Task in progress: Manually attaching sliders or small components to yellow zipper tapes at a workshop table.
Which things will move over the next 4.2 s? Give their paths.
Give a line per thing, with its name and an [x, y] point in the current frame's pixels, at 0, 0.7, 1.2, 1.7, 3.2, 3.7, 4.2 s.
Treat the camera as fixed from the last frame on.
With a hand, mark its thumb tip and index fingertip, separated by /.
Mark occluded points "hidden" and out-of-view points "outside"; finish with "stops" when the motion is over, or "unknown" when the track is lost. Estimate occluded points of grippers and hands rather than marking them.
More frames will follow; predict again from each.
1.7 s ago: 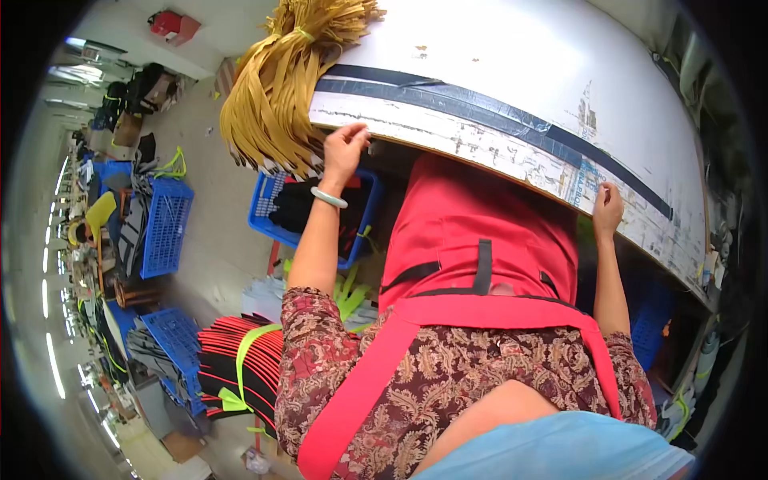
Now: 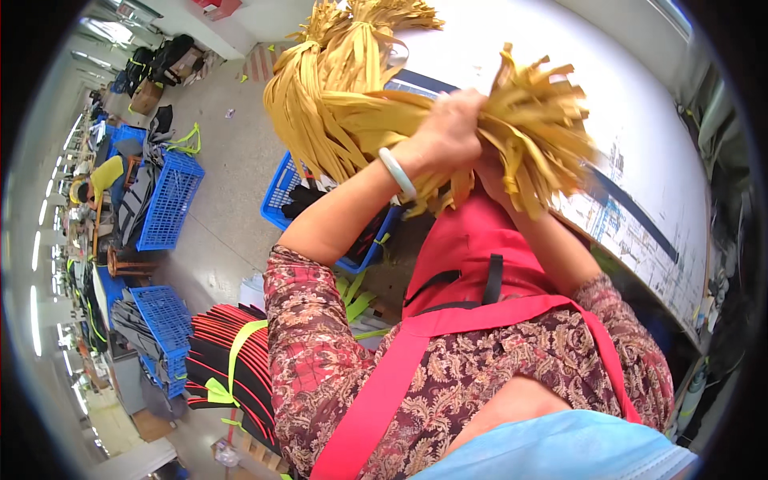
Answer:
tied bundle of yellow zipper tapes: [420, 126] [432, 170] [423, 178] [564, 176] [590, 162] [559, 172] [567, 178]
tied bundle of yellow zipper tapes: [294, 84] [307, 81] [253, 121] [193, 135] [349, 63] stops
left hand: [496, 148]/[496, 112] [315, 62]/[289, 48] [242, 87]/[232, 88] [140, 81]/[142, 86] [493, 57]/[501, 67] [490, 158]/[503, 168] [540, 225]/[555, 237]
right hand: [472, 145]/[475, 117] [485, 188]/[478, 160] [483, 188]/[471, 162] [672, 194]/[655, 158] unknown

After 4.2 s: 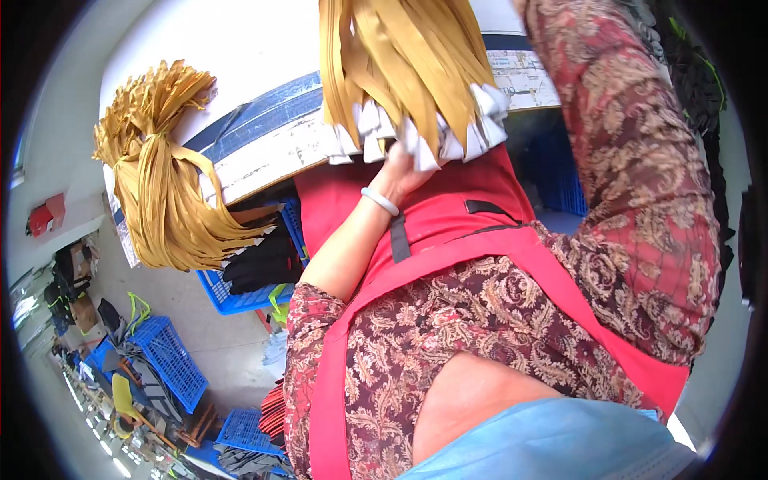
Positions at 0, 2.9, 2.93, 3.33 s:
tied bundle of yellow zipper tapes: [402, 54] [402, 5] stops
left hand: [414, 117]/[439, 114] [177, 364]/[133, 256] [200, 261]/[173, 194] [315, 235]/[313, 233]

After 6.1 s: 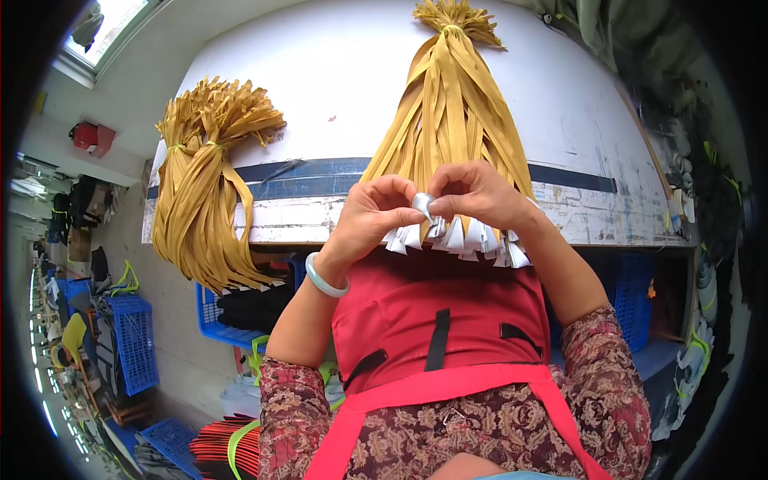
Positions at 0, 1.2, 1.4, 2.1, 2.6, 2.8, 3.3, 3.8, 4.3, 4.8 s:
left hand: [419, 214]/[418, 203] [261, 151]/[267, 151] [341, 210]/[357, 203] [395, 189]/[392, 184] [409, 167]/[411, 159] [413, 177]/[417, 167] [405, 173]/[395, 171] [400, 185]/[403, 183] [291, 168]/[293, 159] [392, 223]/[383, 213]
right hand: [431, 208]/[429, 206] [471, 193]/[470, 208] [431, 224]/[436, 234] [411, 187]/[408, 170] [422, 169]/[427, 161] [427, 180]/[428, 169] [416, 173]/[420, 169] [427, 173]/[426, 180] [462, 194]/[460, 208] [425, 219]/[427, 221]

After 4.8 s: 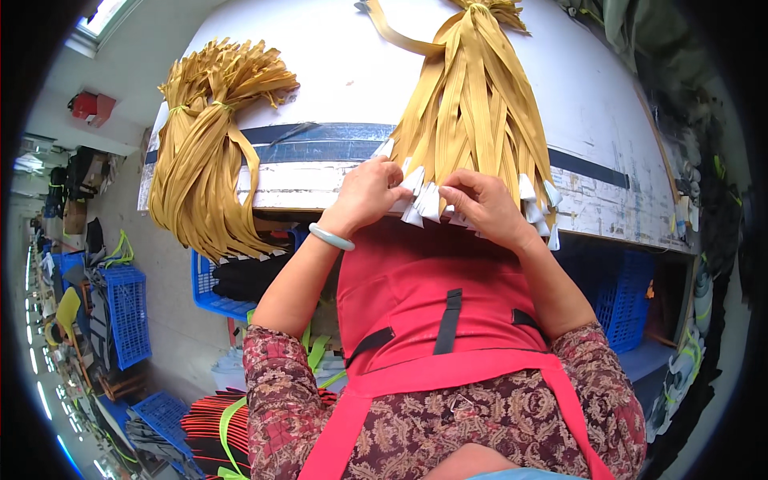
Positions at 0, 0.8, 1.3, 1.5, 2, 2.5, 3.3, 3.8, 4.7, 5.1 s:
left hand: [406, 194]/[396, 183] [432, 215]/[422, 203] [471, 217]/[477, 206] [482, 200]/[490, 184] [467, 183]/[467, 176] [467, 180]/[469, 167] [433, 200]/[436, 200] [441, 212]/[459, 206] [462, 193]/[462, 184] [453, 175]/[447, 152]
right hand: [444, 192]/[445, 194] [504, 172]/[506, 169] [500, 223]/[503, 210] [497, 202]/[501, 195] [482, 180]/[479, 171] [478, 170]/[484, 169] [478, 187]/[477, 195] [495, 192]/[496, 195] [475, 197]/[474, 190] [470, 173]/[473, 169]

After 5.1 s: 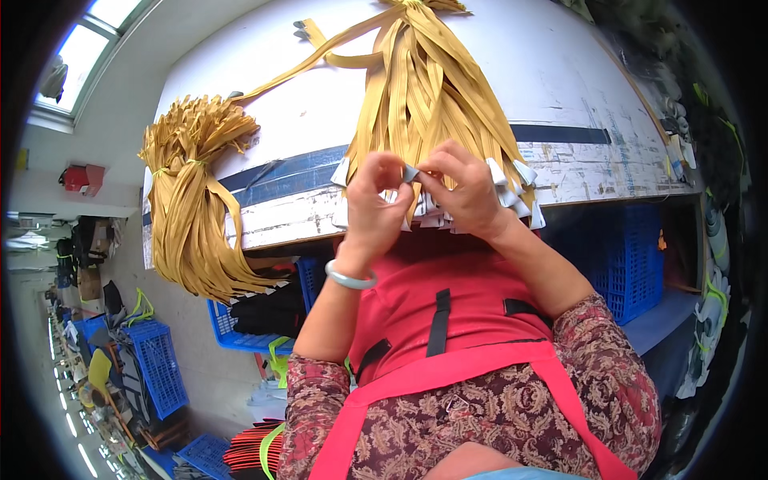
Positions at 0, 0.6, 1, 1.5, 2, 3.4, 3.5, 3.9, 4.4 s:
left hand: [410, 181]/[398, 160] [384, 201]/[392, 198] [271, 152]/[277, 144] [485, 189]/[493, 169] [453, 198]/[458, 192] [421, 208]/[424, 198] [426, 205]/[428, 196] [418, 173]/[416, 164] [408, 166]/[409, 155]
right hand: [426, 175]/[427, 170] [442, 198]/[449, 208] [532, 162]/[531, 158] [500, 178]/[502, 179] [473, 207]/[469, 198] [440, 205]/[437, 197] [443, 205]/[442, 197] [431, 178]/[429, 171] [429, 157]/[430, 151]

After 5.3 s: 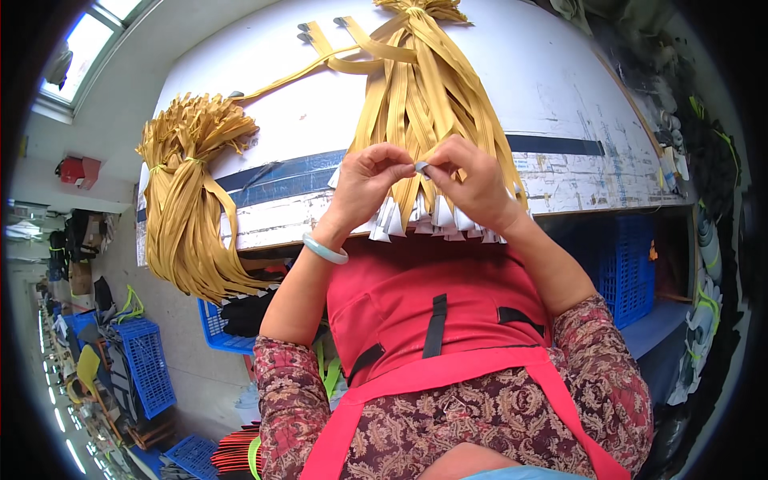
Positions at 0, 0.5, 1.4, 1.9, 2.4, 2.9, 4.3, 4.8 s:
left hand: [409, 172]/[411, 168] [418, 179]/[421, 173] [424, 173]/[422, 161] [424, 176]/[427, 172] [389, 179]/[389, 174] [429, 196]/[432, 193] [484, 185]/[494, 173] [472, 183]/[468, 175]
right hand: [429, 175]/[429, 171] [430, 170]/[431, 166] [441, 163]/[440, 165] [438, 173]/[441, 177] [502, 146]/[499, 150] [458, 182]/[457, 191] [491, 193]/[491, 187] [482, 173]/[480, 168]

